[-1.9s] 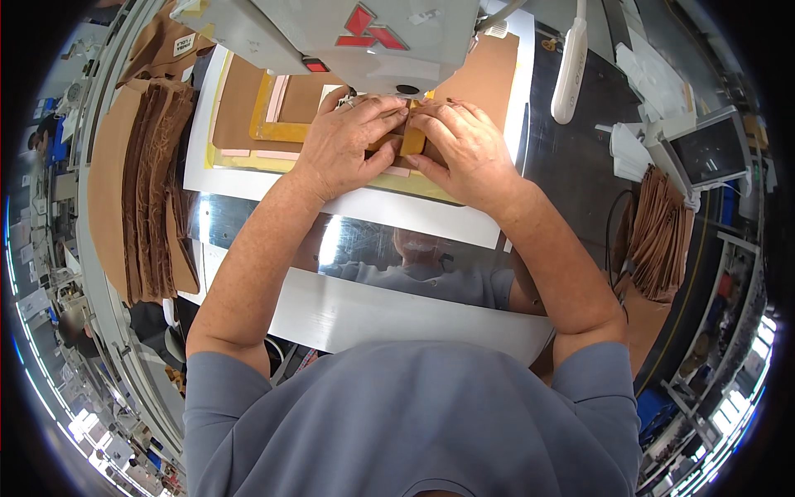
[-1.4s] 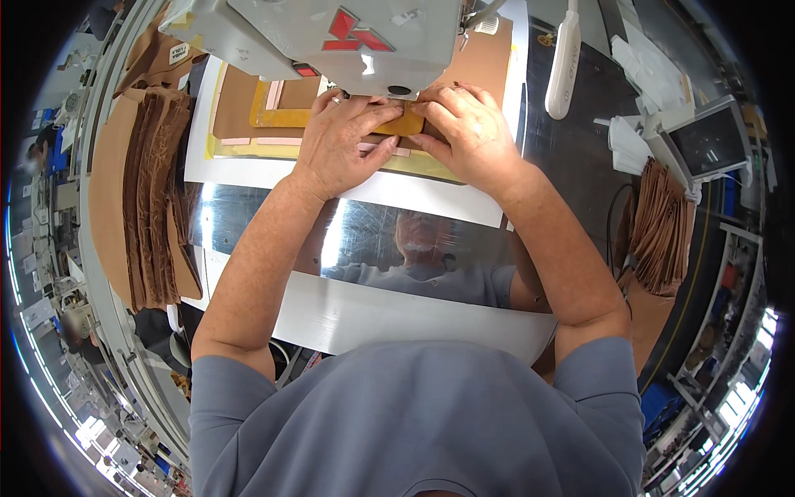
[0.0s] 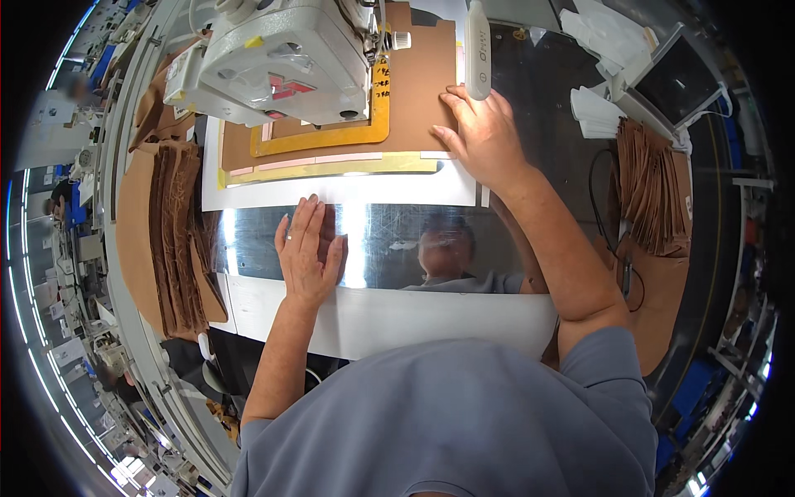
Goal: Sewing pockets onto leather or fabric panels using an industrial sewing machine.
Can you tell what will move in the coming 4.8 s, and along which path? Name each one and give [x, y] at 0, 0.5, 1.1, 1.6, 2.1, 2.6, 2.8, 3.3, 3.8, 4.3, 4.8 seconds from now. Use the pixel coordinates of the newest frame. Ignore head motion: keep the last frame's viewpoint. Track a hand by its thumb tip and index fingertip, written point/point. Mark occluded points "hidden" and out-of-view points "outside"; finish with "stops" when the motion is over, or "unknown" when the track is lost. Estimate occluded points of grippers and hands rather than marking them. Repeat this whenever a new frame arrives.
brown fabric panel with pocket and label: [404, 93] [378, 90] [418, 79] [420, 77] [435, 100] [503, 237] [486, 252] [463, 263] [461, 265] [463, 267] [451, 268]
left hand: [333, 239]/[322, 205] [326, 239]/[307, 206] [329, 240]/[314, 207] [343, 238]/[324, 204] [347, 238]/[326, 203] [404, 276]/[412, 214] [381, 284]/[387, 237] [360, 296]/[351, 252] [355, 294]/[348, 250] [356, 292]/[349, 249] [350, 299]/[335, 259]
right hand: [437, 133]/[444, 99] [464, 133]/[485, 101] [513, 136]/[550, 114] [513, 134]/[525, 117] [511, 181]/[525, 158] [484, 357]/[508, 332] [500, 363]/[518, 354] [505, 355]/[506, 361] [501, 358]/[506, 347] [515, 354]/[520, 345] [522, 337]/[530, 329]

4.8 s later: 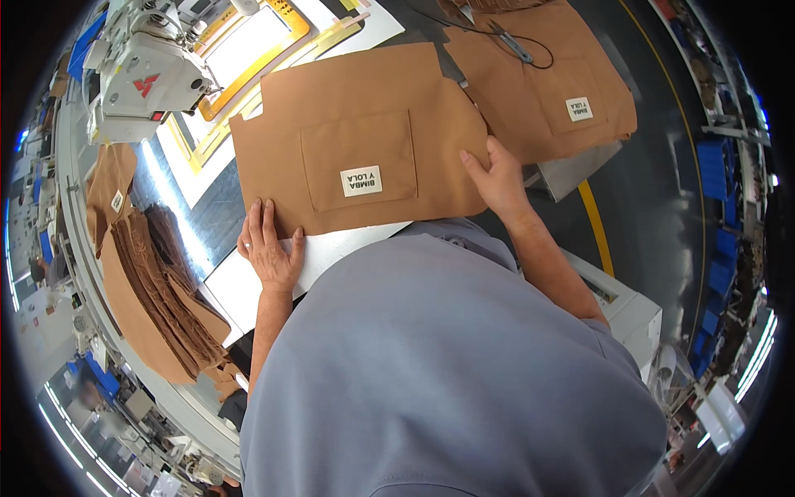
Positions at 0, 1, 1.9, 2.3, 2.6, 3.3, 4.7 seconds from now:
brown fabric panel with pocket and label: [356, 142] [352, 144] [356, 147] [355, 137] [438, 84] [535, 77] [535, 77]
thread snips on black cord: [511, 43] [511, 43] [511, 43] [511, 43] hidden hidden outside
left hand: [302, 228]/[267, 201] [347, 255]/[306, 236] [314, 243]/[277, 243] [302, 223]/[291, 225] [343, 184]/[335, 176] [399, 195]/[395, 183] [355, 215]/[356, 207]
right hand: [463, 153]/[469, 146] [453, 94]/[450, 63] [451, 82]/[450, 55] [441, 83]/[442, 75] [540, 34]/[540, 25] [546, 51]/[546, 42] outside

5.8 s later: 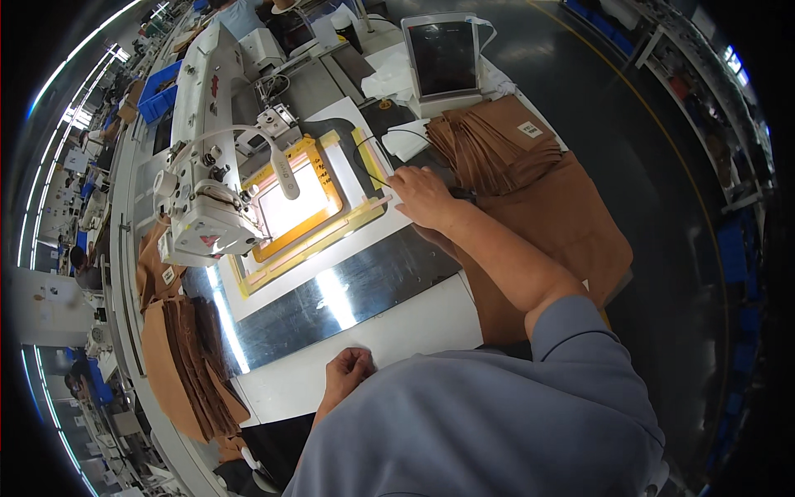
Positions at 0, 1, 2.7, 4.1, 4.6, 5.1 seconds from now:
thread snips on black cord: [460, 194] [402, 123] hidden hidden hidden hidden
white paper strip: hidden hidden [402, 143] [322, 278] [340, 275] [336, 273]
left hand: [364, 356]/[368, 358] [361, 353]/[366, 355] [361, 353]/[365, 355] [352, 299]/[331, 279] [362, 323]/[338, 292] [342, 351]/[327, 328]
right hand: [396, 201]/[391, 183] [444, 87]/[445, 84] [411, 131]/[413, 130] [352, 276]/[346, 269] [356, 266]/[349, 250] [350, 258]/[344, 242]

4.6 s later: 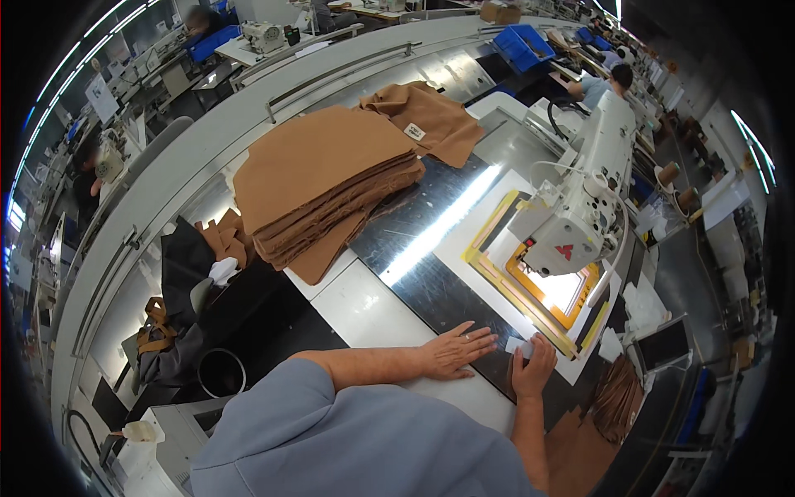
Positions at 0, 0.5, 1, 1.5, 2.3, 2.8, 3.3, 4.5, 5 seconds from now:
brown fabric panel with pocket and label: [429, 122] [429, 122] [429, 122] [429, 121] [432, 106] [447, 228] [435, 256] [417, 287] [506, 441]
crumpled brown fabric bundle with white strips: hidden hidden hidden [376, 104] [376, 104] [376, 104] [415, 109] [361, 104] hidden
left hand: [472, 374]/[494, 345] [439, 368]/[456, 346] [435, 216]/[431, 201] [447, 166]/[446, 157] [449, 95]/[443, 94] [440, 301]/[453, 296] [416, 143]/[417, 122] [363, 71]/[368, 65] [445, 447]/[504, 422]
right hand: [518, 351]/[531, 341] [521, 343]/[534, 334] [523, 348]/[532, 339] [458, 342]/[477, 327] [456, 341]/[477, 327] [413, 312]/[426, 294] [431, 325]/[433, 324] [419, 344]/[423, 332] [477, 435]/[488, 413]

